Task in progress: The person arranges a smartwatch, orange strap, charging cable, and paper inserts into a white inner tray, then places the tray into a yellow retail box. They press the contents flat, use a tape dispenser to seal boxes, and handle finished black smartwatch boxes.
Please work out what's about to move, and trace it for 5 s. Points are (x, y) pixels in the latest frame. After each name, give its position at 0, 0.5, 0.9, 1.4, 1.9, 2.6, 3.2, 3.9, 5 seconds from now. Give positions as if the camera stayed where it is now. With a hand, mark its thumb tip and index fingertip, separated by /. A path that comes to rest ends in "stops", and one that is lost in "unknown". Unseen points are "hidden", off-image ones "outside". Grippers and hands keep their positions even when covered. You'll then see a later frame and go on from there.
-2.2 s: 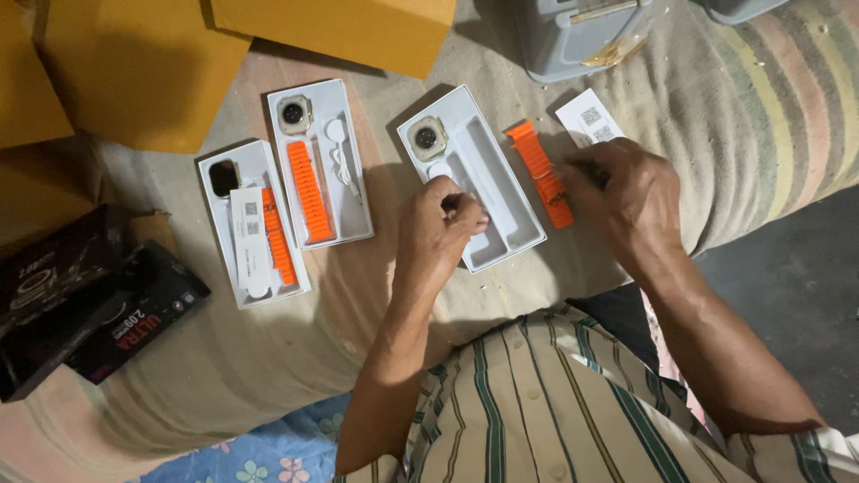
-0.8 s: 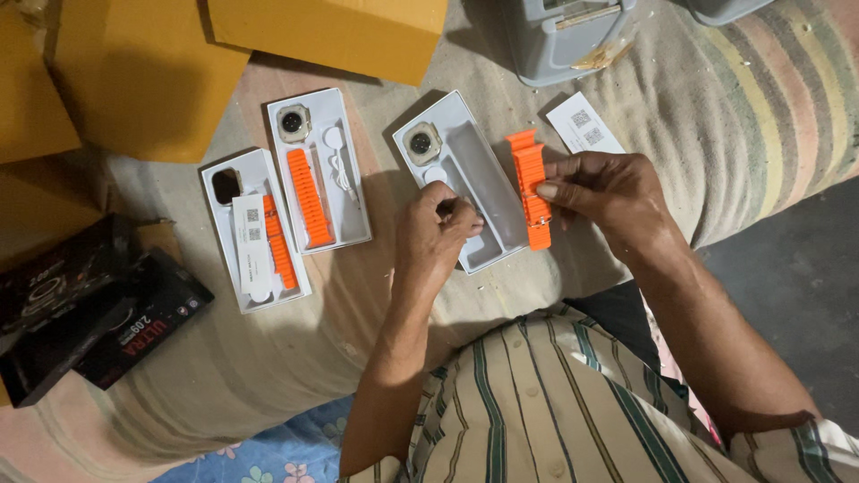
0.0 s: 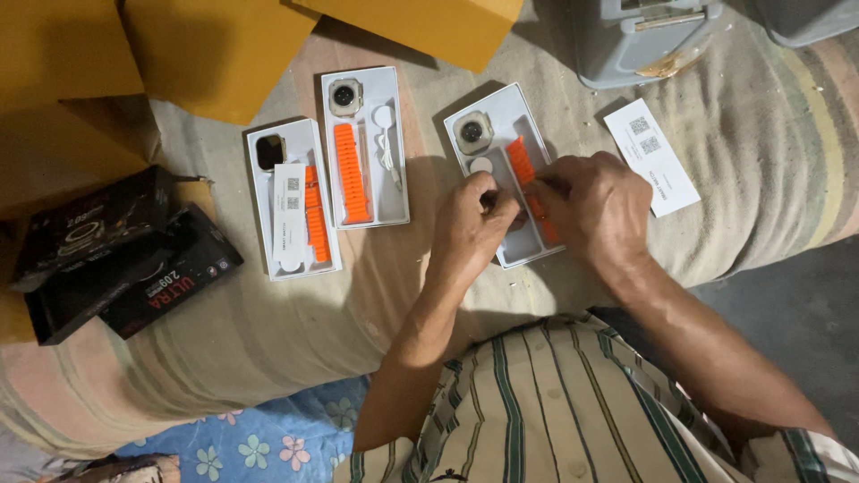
left hand: (508, 194)/(493, 207) (515, 192)/(510, 204) (522, 187)/(514, 206) (524, 185)/(521, 192) (520, 184)/(514, 189) (532, 205)/(527, 191) (530, 201)/(529, 196) (530, 201)/(532, 161) (529, 194)/(522, 158)
right hand: (537, 188)/(549, 176) (552, 195)/(548, 176) (549, 198)/(549, 180) (560, 207)/(542, 183) (546, 208)/(544, 185) (543, 212)/(547, 187) (550, 204)/(552, 175) (544, 216)/(542, 175) (543, 243)/(548, 189)

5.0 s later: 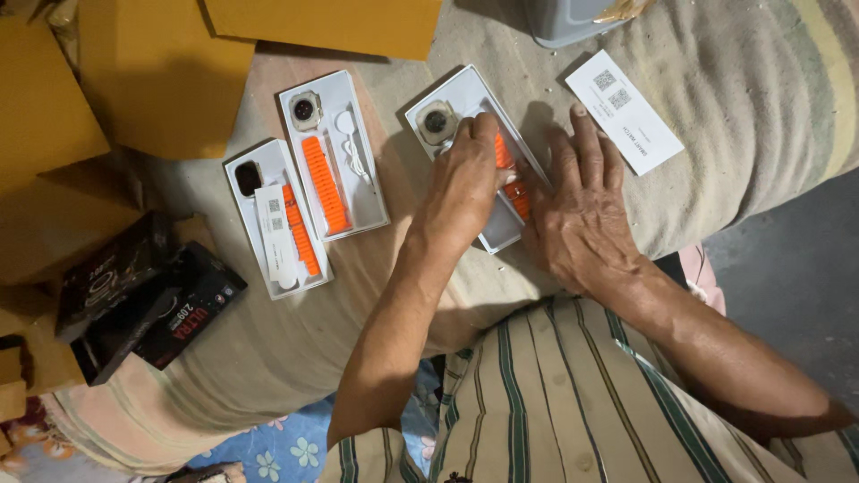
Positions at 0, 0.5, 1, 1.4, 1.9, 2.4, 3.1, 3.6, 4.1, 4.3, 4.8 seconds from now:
orange watch strap: (511, 181) (493, 147) (490, 144) (489, 142) (498, 147) stops
left hand: (507, 169)/(492, 134) (462, 206)/(447, 174) (467, 210)/(450, 182) (481, 200)/(490, 152) (505, 172)/(491, 133) (490, 154)/(481, 88) (491, 146)/(466, 90) (504, 149)/(468, 99) (511, 151)/(485, 107) (518, 164)/(500, 129) (521, 158)/(497, 133)
right hand: (528, 219)/(523, 161) (504, 241)/(504, 168) (492, 256)/(498, 156) (491, 268)/(496, 153) (494, 260)/(506, 167) (485, 284)/(490, 162) (474, 272)/(483, 138) (480, 279)/(496, 164) (486, 281)/(503, 168) (486, 279)/(502, 165) (499, 266)/(518, 177)

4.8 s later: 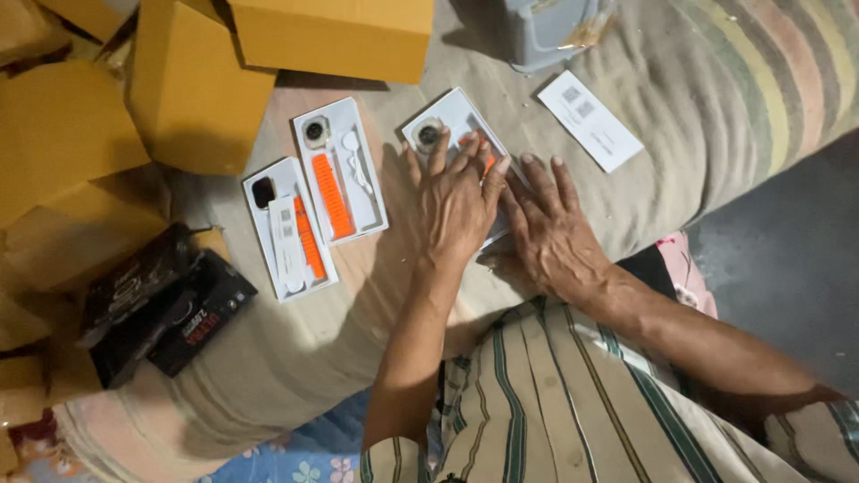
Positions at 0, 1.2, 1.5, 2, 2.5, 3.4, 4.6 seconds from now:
orange watch strap: (483, 154) (514, 206) (511, 223) hidden hidden (507, 166) (486, 178)
white smartwatch tray: (463, 169) (499, 187) (489, 206) (510, 157) (480, 177) (513, 138) (496, 145)
white charging cable: hidden (478, 185) (462, 212) hidden hidden (492, 131) (477, 134)
white paper leaflet with QR codes: (591, 121) (591, 121) (591, 121) (591, 121) (591, 121) (632, 108) (540, 195)
left hand: (503, 163)/(483, 145) (494, 181)/(470, 185) (436, 228)/(532, 195) (479, 242)/(475, 97) (479, 213)/(505, 158) (513, 190)/(474, 98) (537, 229)/(509, 205)
right hand: (490, 263)/(502, 180) (515, 237)/(501, 238) (523, 256)/(506, 270) (559, 276)/(558, 273) (581, 238)/(573, 236) (662, 125)/(664, 131) (542, 192)/(544, 180)

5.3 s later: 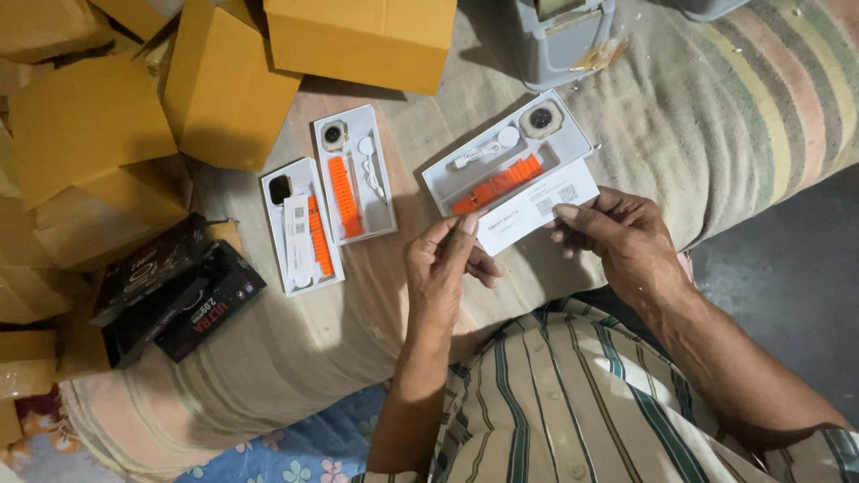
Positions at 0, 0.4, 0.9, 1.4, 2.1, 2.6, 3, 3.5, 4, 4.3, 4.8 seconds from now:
white paper leaflet with QR codes: (536, 208) (536, 200) (534, 199) (550, 238) (490, 165) (492, 170) (490, 167) (491, 164) (512, 156) stops
left hand: (471, 220)/(489, 215) (474, 225)/(482, 217) (475, 228)/(480, 218) (487, 250)/(490, 248) (445, 183)/(439, 171) (452, 186)/(443, 170) (443, 186)/(432, 174) (480, 202)/(461, 171) (511, 177)/(508, 152) (491, 183)/(487, 158) (288, 298)/(264, 285)
right hand: (570, 213)/(558, 209) (571, 208)/(563, 206) (587, 205)/(585, 196) (606, 223)/(600, 211) (540, 154)/(547, 142) (538, 156)/(550, 136) (531, 156)/(548, 134) (589, 164)/(600, 153) (593, 185)/(591, 171) (591, 184)/(593, 176) (596, 195)/(596, 183)

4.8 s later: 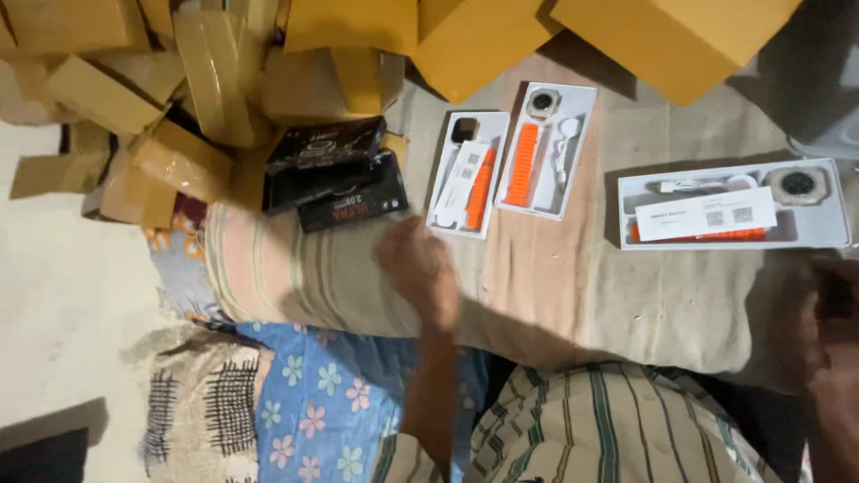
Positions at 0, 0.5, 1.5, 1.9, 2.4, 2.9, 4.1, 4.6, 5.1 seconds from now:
black smartwatch box lid: (319, 184) (322, 182) (246, 124) (652, 234) outside outside (755, 375) (738, 171) (747, 203)
black smartwatch box lid: (325, 144) (325, 144) (325, 144) (325, 144) (349, 296) (313, 217) (359, 143) stops
left hand: (432, 234)/(423, 213) (350, 206)/(334, 181) (235, 147)/(214, 149) (569, 235)/(564, 217) (387, 266)/(344, 253) (281, 181)/(263, 180) (656, 407)/(712, 298) (736, 221)/(721, 151) (722, 271)/(736, 156)
right hand: (791, 294)/(799, 282) (804, 294)/(816, 275) (803, 287)/(817, 271) (751, 340)/(773, 290) outside outside (820, 429)/(826, 382) (843, 272)/outside (843, 269)/outside

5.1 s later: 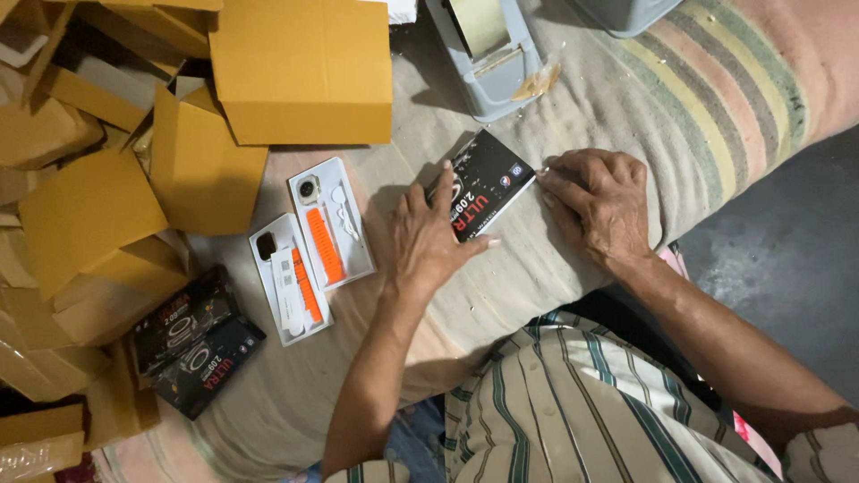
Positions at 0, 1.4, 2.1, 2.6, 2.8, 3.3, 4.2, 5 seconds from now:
strip of clear tape: hidden hidden hidden (476, 3) (480, 47) (497, 111) (509, 99) (531, 132)
left hand: (495, 244)/(443, 161) (511, 225)/(488, 157) (438, 33)/(445, 48) outside (443, 20)/(453, 33) (471, 83)/(489, 97) (487, 66)/(504, 81) (519, 123)/(516, 131)
right hand: (549, 200)/(543, 180) (656, 151)/(657, 132) outside/(517, 27) (481, 1)/outside (510, 52)/(520, 68) (521, 94)/(541, 71) (521, 102)/(545, 75) (537, 153)/(566, 121)

